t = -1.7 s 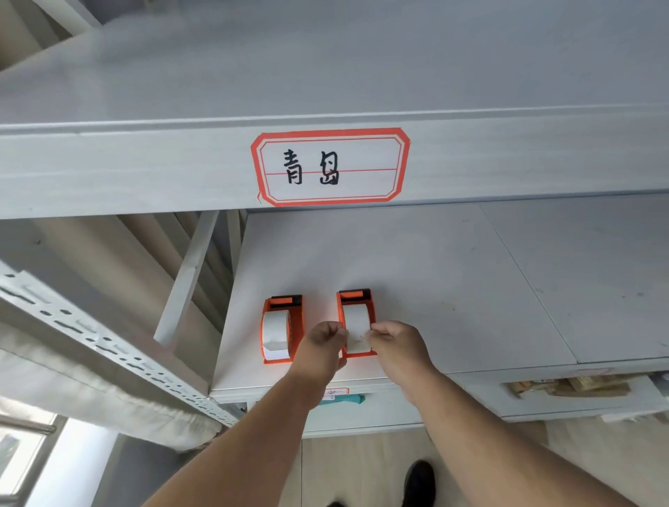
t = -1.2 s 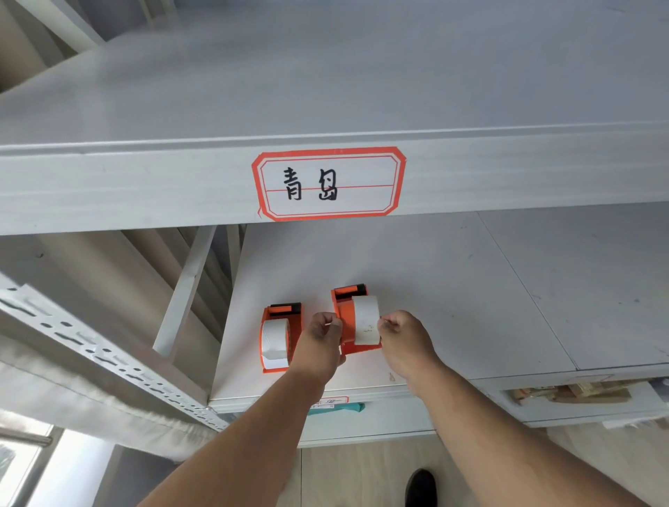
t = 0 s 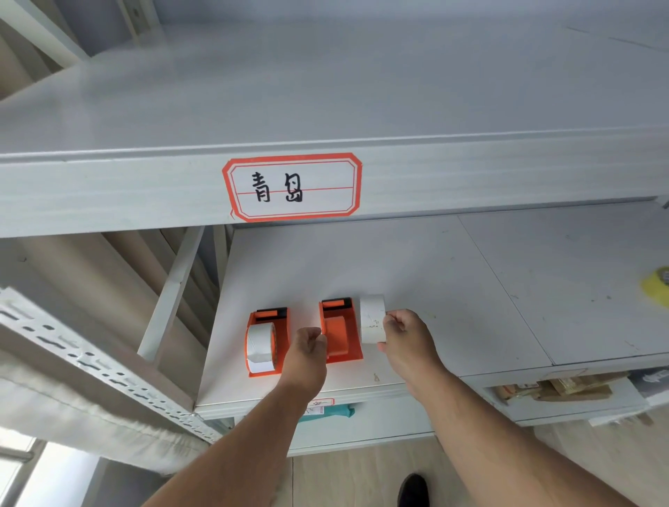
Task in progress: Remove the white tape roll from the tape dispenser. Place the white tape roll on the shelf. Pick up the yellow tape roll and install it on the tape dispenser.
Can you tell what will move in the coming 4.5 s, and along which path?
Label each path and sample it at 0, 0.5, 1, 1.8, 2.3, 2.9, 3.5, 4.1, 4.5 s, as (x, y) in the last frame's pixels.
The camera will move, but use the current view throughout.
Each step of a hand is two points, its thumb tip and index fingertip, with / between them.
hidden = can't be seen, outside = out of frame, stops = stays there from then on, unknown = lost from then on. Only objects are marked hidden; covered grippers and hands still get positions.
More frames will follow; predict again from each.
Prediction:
white tape roll: (372, 319) (436, 319) outside outside outside outside outside outside outside
yellow tape roll: (657, 285) (657, 285) (657, 285) (657, 285) (657, 285) (657, 285) (662, 287) outside outside
left hand: (321, 335)/(321, 331) (427, 326)/(433, 326) outside outside outside outside outside outside outside
right hand: (388, 316)/(382, 317) (454, 327)/(443, 325) outside outside outside outside outside outside outside

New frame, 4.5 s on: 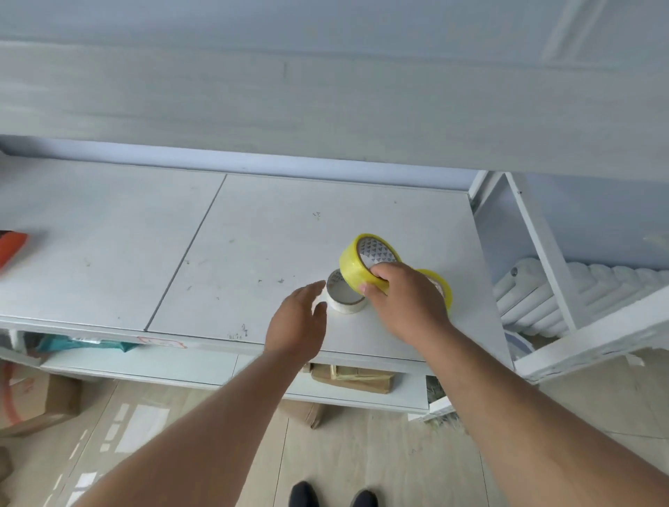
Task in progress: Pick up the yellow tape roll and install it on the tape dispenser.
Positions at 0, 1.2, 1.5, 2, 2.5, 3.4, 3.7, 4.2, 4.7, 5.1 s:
yellow tape roll: (369, 262) outside outside outside outside outside outside outside outside outside
orange tape dispenser: (9, 246) (9, 246) (9, 246) (9, 246) (9, 246) (9, 246) (9, 246) (9, 246) (6, 259) outside
left hand: (320, 301)/(322, 281) outside outside outside outside outside outside outside outside outside
right hand: (365, 280)/(375, 290) outside outside outside outside outside outside outside outside outside

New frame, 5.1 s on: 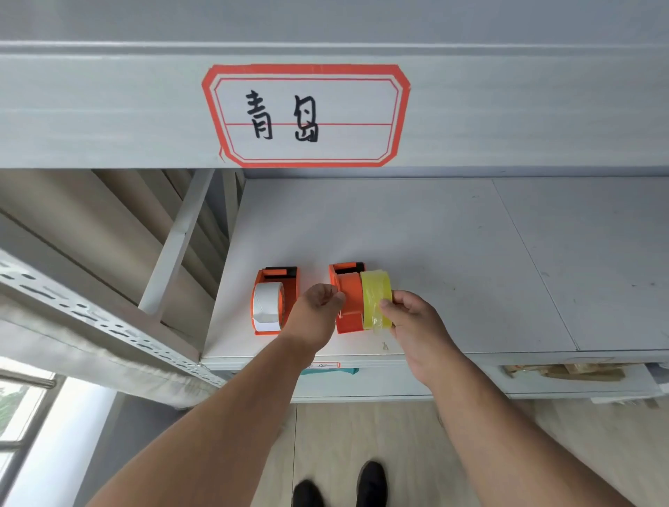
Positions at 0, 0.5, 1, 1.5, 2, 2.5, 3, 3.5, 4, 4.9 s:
yellow tape roll: (376, 299) (367, 295) (358, 304) (354, 309) (351, 310) (350, 316) (352, 318) (353, 314) (350, 320) (357, 326)
orange tape dispenser: (349, 297) (356, 297) (355, 309) (353, 305) (355, 305) (354, 308) (355, 311) (355, 309) (355, 311) (354, 316)
left hand: (340, 291)/(346, 299) (346, 294)/(352, 303) (341, 302)/(351, 301) (340, 314)/(350, 316) (341, 323)/(350, 317) (340, 325)/(348, 318) (358, 322)/(362, 317) (357, 308)/(362, 309) (349, 320)/(355, 318) (353, 311)/(340, 338)
right hand: (381, 300)/(374, 301) (375, 295)/(366, 295) (376, 309)/(361, 315) (369, 341)/(346, 302) (350, 330)/(358, 327) (356, 313)/(361, 320) (377, 280)/(376, 288) (384, 273)/(383, 278) (381, 277)/(384, 273) (378, 289)/(382, 285)

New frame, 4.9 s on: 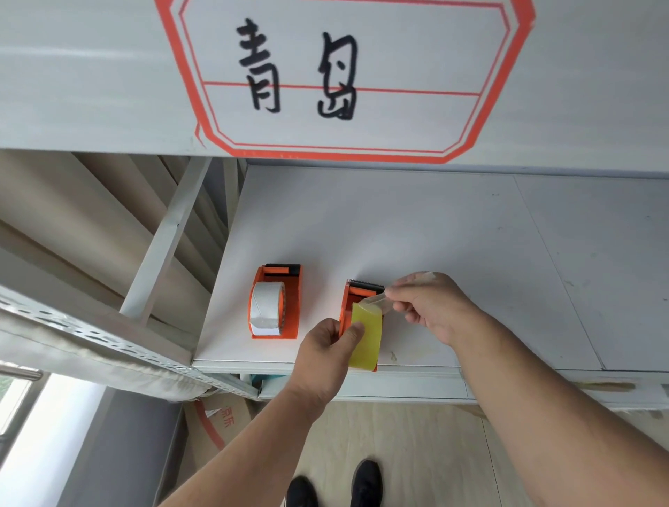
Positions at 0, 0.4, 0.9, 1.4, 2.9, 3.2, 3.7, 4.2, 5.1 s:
yellow tape roll: (365, 336) (363, 338) (363, 339) (358, 339) (339, 296) (352, 311) (346, 289) (356, 305) (356, 315)
orange tape dispenser: (362, 323) (362, 324) (361, 324) (360, 324) (357, 290) (371, 310) (356, 288) (359, 303) (356, 307)
left hand: (362, 321)/(345, 347) (354, 330)/(353, 343) (356, 332)/(356, 342) (361, 333)/(363, 335) (336, 265)/(355, 279) (342, 297)/(360, 298) (345, 292)/(357, 278) (356, 309)/(363, 297) (355, 324)/(360, 312)
right hand: (389, 294)/(394, 290) (394, 292)/(394, 290) (391, 266)/(388, 275) (371, 235)/(371, 243) (366, 294)/(358, 306) (393, 275)/(386, 288) (359, 313)/(349, 321) (355, 345)/(346, 336) (362, 343)/(358, 344)

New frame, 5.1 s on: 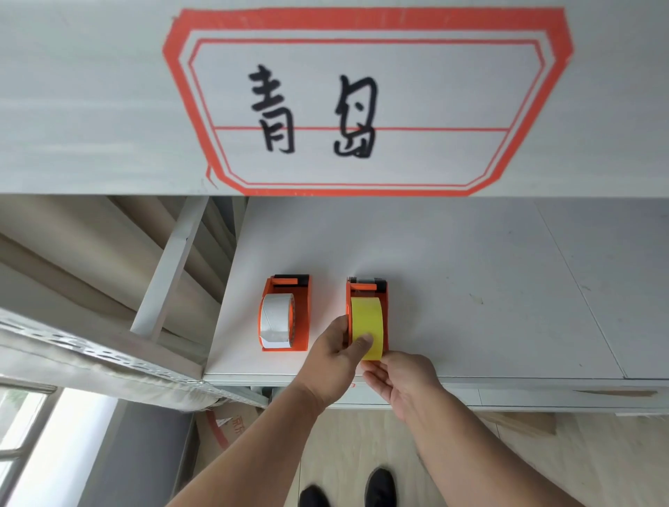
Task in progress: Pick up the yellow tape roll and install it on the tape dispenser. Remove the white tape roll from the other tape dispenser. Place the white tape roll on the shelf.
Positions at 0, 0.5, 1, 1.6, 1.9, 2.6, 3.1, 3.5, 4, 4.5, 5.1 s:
white tape roll: (277, 320) (277, 320) (277, 320) (276, 323) (271, 328) (273, 325) (289, 312) (290, 315) (294, 339) outside outside
orange tape dispenser: (284, 313) (284, 313) (284, 313) (280, 315) (276, 322) (276, 324) (277, 322) (279, 315) (277, 302) (277, 302) hidden
left hand: (367, 336)/(371, 323) (355, 345)/(343, 322) (249, 326)/(258, 333) (263, 326)/(275, 321) (258, 330)/(268, 328) (249, 321)/(267, 320) (251, 320)/(268, 326) (250, 323)/(269, 331) (251, 327)/(274, 341) outside outside
right hand: (373, 354)/(369, 354) (389, 366)/(385, 370) (293, 368)/(292, 365) (280, 327)/(278, 332) (279, 329)/(287, 321) (281, 325)/(286, 319) (300, 308)/(296, 308) (301, 316)/(294, 316) (307, 343)/(304, 343) outside outside

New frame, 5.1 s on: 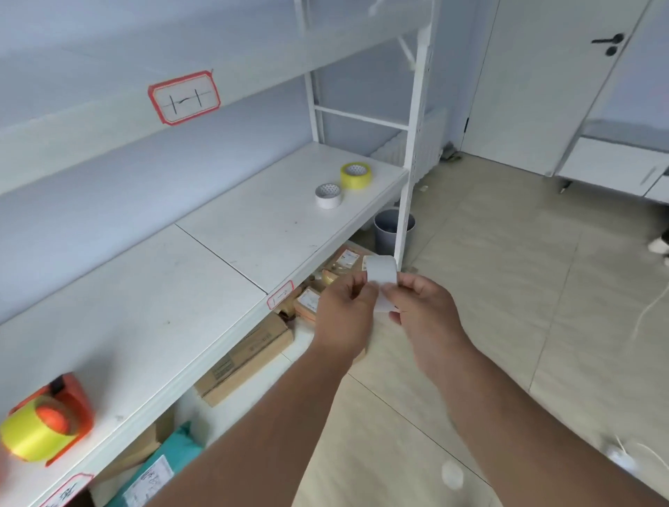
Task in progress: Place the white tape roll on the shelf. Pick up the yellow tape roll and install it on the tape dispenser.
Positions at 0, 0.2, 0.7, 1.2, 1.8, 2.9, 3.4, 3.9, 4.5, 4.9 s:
white tape roll: (380, 280) (418, 259) (447, 223) (453, 191) (413, 170) (389, 148) (377, 153) (361, 168) stops
yellow tape roll: (355, 175) (355, 175) (355, 175) (355, 175) (355, 175) (356, 171) (351, 172) (347, 163) (363, 158) (394, 224)
left hand: (372, 285)/(382, 293) (412, 265)/(422, 272) (446, 224)/(454, 224) (459, 191)/(465, 190) (417, 170)/(420, 166) (373, 178)/(361, 169) (362, 169)/(356, 172) (352, 157)/(349, 161) (370, 151)/(365, 155) (405, 212)/(400, 218)
right hand: (385, 285)/(382, 274) (424, 265)/(419, 255) (455, 225)/(451, 218) (461, 191)/(454, 187) (421, 170)/(419, 164) (394, 146)/(392, 139) (384, 146)/(378, 147) (374, 167)/(374, 173) (376, 145)/(370, 150) (406, 205)/(403, 213)

